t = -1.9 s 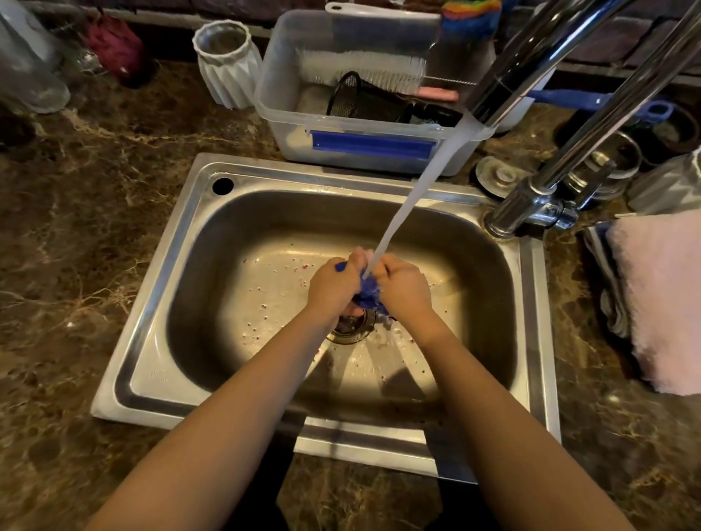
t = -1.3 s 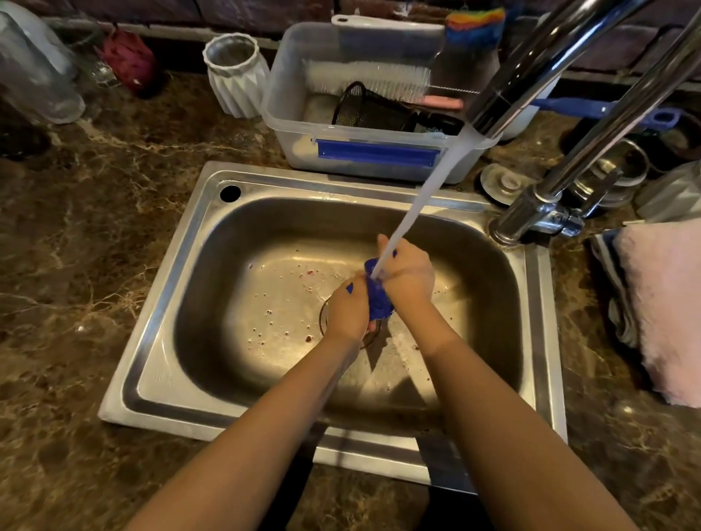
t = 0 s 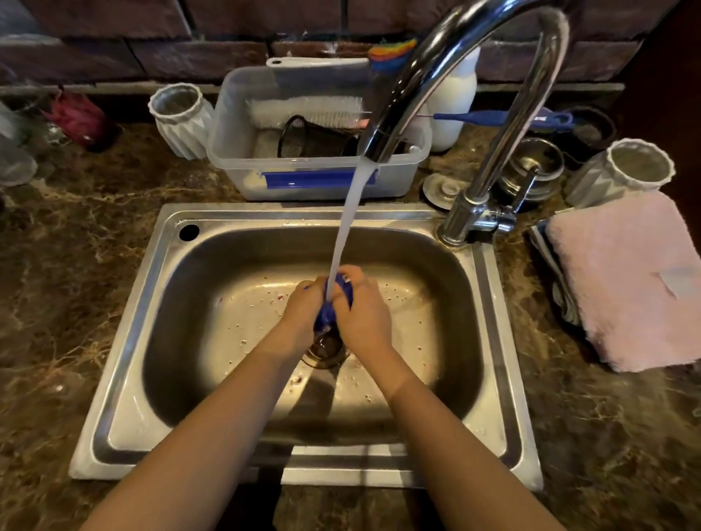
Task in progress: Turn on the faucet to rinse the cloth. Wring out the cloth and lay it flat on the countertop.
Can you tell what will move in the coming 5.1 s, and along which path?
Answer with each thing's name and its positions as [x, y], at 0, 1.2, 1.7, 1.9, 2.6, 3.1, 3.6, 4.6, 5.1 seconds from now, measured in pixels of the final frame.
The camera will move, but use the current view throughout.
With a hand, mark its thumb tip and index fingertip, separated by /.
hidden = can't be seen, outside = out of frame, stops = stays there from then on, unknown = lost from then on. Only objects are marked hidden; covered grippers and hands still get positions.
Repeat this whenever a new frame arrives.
blue cloth: [332, 307] [333, 306] [331, 300] [340, 300] [343, 311] [350, 313] [362, 313] [378, 405] [370, 375]
left hand: [330, 275]/[338, 285] [328, 270]/[341, 275] [325, 255]/[346, 266] [329, 253]/[341, 265] [333, 283]/[347, 292] [342, 281]/[347, 296] [353, 273]/[364, 295] [359, 348]/[372, 381] [343, 320]/[351, 333]
right hand: [332, 281]/[334, 271] [347, 268]/[341, 274] [329, 235]/[329, 249] [347, 237]/[338, 260] [516, 203]/[531, 202] [515, 198]/[534, 170] [415, 271]/[442, 222] [379, 359]/[375, 389] [376, 331]/[370, 341]

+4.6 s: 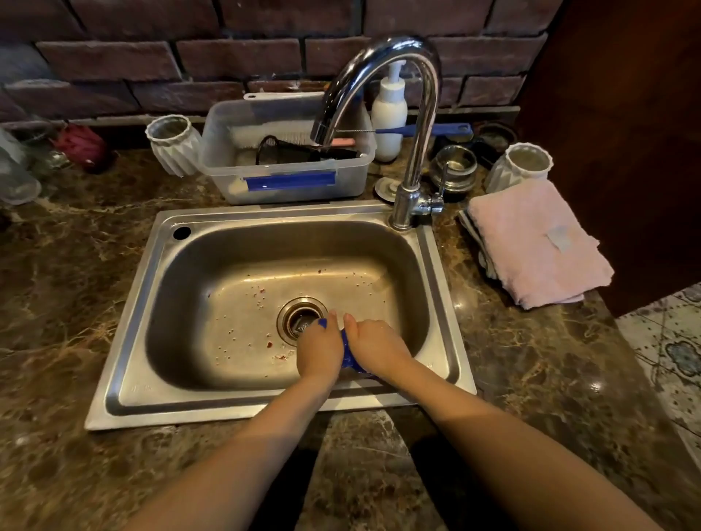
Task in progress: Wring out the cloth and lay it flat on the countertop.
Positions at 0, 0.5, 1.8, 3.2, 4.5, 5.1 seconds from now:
blue cloth: [347, 350] [337, 316] [306, 290] [290, 279] [248, 321] [185, 353]
left hand: [329, 306]/[341, 333] [314, 276]/[320, 286] [289, 247]/[293, 269] [268, 231]/[279, 269] [212, 259]/[232, 273] [179, 336]/[170, 305]
right hand: [345, 310]/[345, 341] [337, 276]/[336, 295] [314, 248]/[306, 275] [282, 251]/[297, 292] [250, 279]/[249, 315] [206, 348]/[202, 316]

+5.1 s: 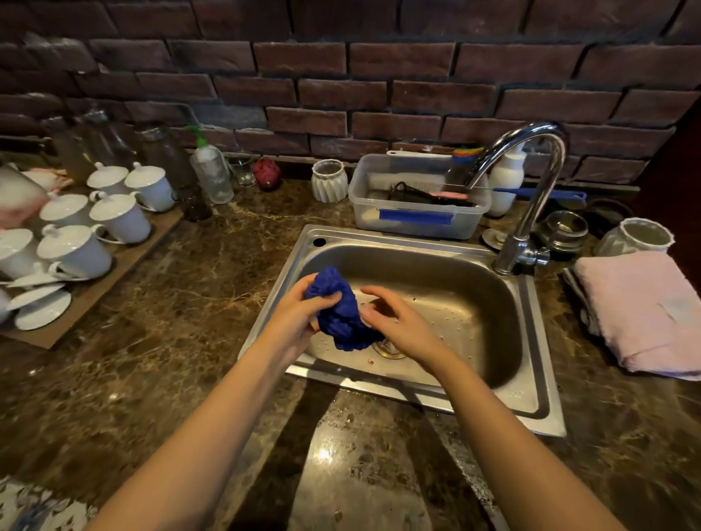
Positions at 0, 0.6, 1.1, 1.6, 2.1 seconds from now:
blue cloth: [341, 311] [266, 296] [157, 309] [97, 318] [106, 326]
left hand: [341, 297]/[338, 276] [237, 302]/[252, 274] [133, 306]/[139, 283] [52, 330]/[58, 311] [38, 374]/[47, 350]
right hand: [358, 310]/[355, 290] [286, 269]/[272, 263] [174, 282]/[180, 276] [146, 250]/[150, 248] [152, 282]/[173, 270]

